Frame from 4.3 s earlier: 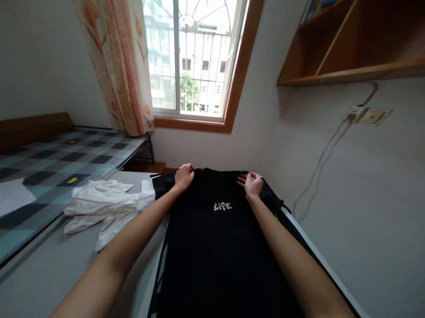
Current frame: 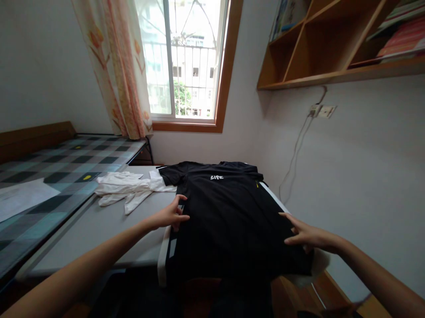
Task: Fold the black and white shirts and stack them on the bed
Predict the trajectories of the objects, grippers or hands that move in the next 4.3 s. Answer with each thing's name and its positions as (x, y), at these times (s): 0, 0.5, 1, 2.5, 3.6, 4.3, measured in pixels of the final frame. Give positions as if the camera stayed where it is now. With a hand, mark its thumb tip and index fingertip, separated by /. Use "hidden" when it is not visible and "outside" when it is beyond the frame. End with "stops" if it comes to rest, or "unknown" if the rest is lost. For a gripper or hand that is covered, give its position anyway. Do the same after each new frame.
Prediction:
black T-shirt with white lettering: (226, 216) (225, 217) (227, 215) (215, 217) stops
plain white T-shirt: (126, 188) (126, 188) (126, 188) (125, 183) (209, 190) (213, 189)
left hand: (192, 215)/(187, 202) (185, 234)/(188, 222) (182, 228)/(184, 217) (131, 186)/(123, 181) (188, 191)/(188, 186) (193, 196)/(194, 197)
right hand: (283, 241)/(279, 213) (290, 237)/(287, 222) (308, 258)/(292, 236) (215, 184)/(217, 182) (219, 185)/(220, 187) (234, 177)/(233, 181)

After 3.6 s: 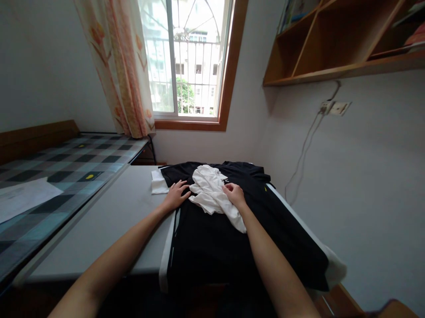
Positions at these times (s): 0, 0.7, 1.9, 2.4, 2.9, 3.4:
plain white T-shirt: (212, 192) (215, 191) (216, 193) (215, 194) (210, 194) (201, 194)
left hand: (191, 193)/(191, 187) (196, 198)/(197, 199) (190, 200)/(194, 199) (196, 198)/(194, 193) (185, 181)/(185, 187) (165, 173)/(169, 174)
right hand: (223, 187)/(224, 188) (239, 178)/(239, 182) (239, 177)/(239, 178) (234, 178)/(235, 179) (252, 179)/(249, 181) (233, 179)/(234, 185)

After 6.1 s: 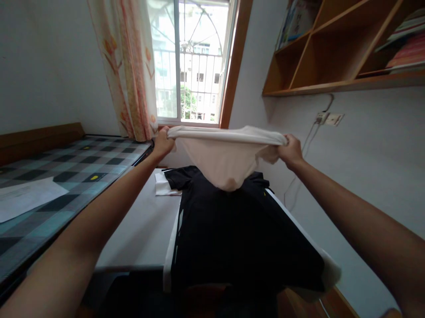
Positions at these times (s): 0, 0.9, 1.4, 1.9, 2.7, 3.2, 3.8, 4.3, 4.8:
plain white T-shirt: (226, 155) (239, 243) (229, 231) (229, 232) (232, 236) (232, 237) (230, 226) (240, 211) (227, 226)
left hand: (177, 139)/(176, 137) (182, 178)/(179, 176) (193, 186)/(197, 183) (197, 184)/(196, 185) (191, 182)/(194, 185) (190, 184)/(193, 184) (187, 165)/(185, 168) (188, 143)/(186, 140) (202, 169)/(201, 164)
right hand: (269, 146)/(270, 143) (268, 188)/(267, 183) (251, 189)/(250, 185) (247, 191)/(247, 188) (247, 190)/(252, 193) unknown

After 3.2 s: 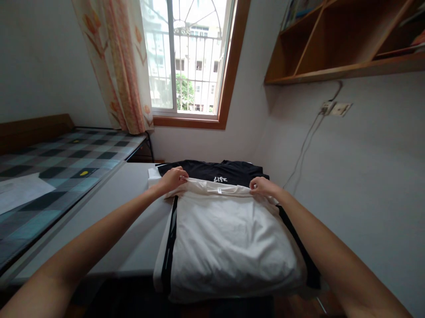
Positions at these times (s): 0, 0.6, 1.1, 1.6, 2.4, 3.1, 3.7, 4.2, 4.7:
plain white T-shirt: (229, 237) (228, 225) (238, 213) (224, 224) (216, 213) (211, 211) (213, 211) (219, 211) (222, 214)
left hand: (185, 180)/(188, 180) (181, 160)/(179, 163) (177, 134)/(175, 131) (198, 163)/(197, 159) (192, 166)/(194, 158) (197, 158)/(195, 157) (169, 162)/(167, 163) (186, 173)/(186, 169) (186, 176)/(186, 169)

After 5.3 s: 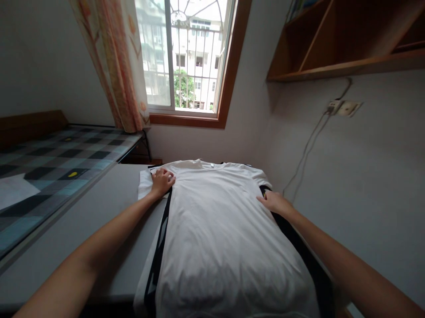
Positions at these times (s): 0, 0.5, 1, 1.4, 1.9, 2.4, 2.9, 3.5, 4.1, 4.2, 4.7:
black T-shirt with white lettering: (296, 238) (296, 238) (296, 238) (296, 238) (296, 238) (296, 238) (288, 228) (249, 238) (214, 249) stops
plain white T-shirt: (222, 225) (226, 237) (224, 238) (223, 239) (217, 234) (217, 234) (217, 233) (178, 229) (163, 228) (164, 226) (163, 224)
white garment with black stripes: (150, 261) (150, 261) (150, 261) (150, 261) (150, 261) (150, 261) (154, 266) (264, 235) (233, 243) stops
left hand: (174, 177)/(173, 177) (175, 207)/(180, 207) (168, 227)/(176, 229) (171, 224)/(177, 224) (188, 228)/(190, 214) (176, 213)/(169, 211) (178, 224)/(180, 218) (135, 208)/(142, 202) (134, 203)/(133, 193) (136, 206)/(136, 196) (101, 209)/(88, 210)
right hand: (257, 198)/(263, 202) (269, 224)/(279, 230) unknown

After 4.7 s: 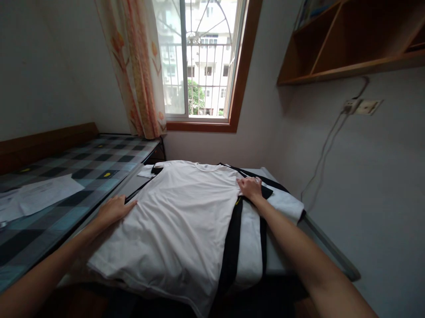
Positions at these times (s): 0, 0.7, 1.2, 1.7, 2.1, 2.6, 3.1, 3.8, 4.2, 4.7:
black T-shirt with white lettering: (232, 238) (232, 220) (225, 225) (214, 232) (214, 236) (210, 238) (188, 230) (185, 232) stops
plain white T-shirt: (186, 216) (189, 212) (193, 207) (195, 204) (194, 201) (196, 200) (192, 193) (197, 194) stops
white garment with black stripes: (250, 243) (251, 233) (246, 237) (235, 248) (233, 250) (229, 253) (194, 254) (188, 258) (188, 257) (185, 258)
left hand: (137, 200)/(125, 202) (141, 198)/(130, 200) (159, 181)/(152, 180) (166, 174)/(161, 169) (154, 195)/(151, 188) (168, 208)/(162, 193) (159, 195)/(160, 183) (171, 189)/(168, 183) (177, 197)/(175, 187) (177, 198)/(175, 188)
right hand: (237, 179)/(239, 184) (235, 172)/(241, 170) (243, 173)/(251, 175) (261, 184)/(269, 185) (252, 183)/(248, 176) (248, 186)/(248, 179) (246, 198)/(248, 190) (236, 189)/(237, 183) (239, 191)/(238, 183) (243, 186)/(246, 180)

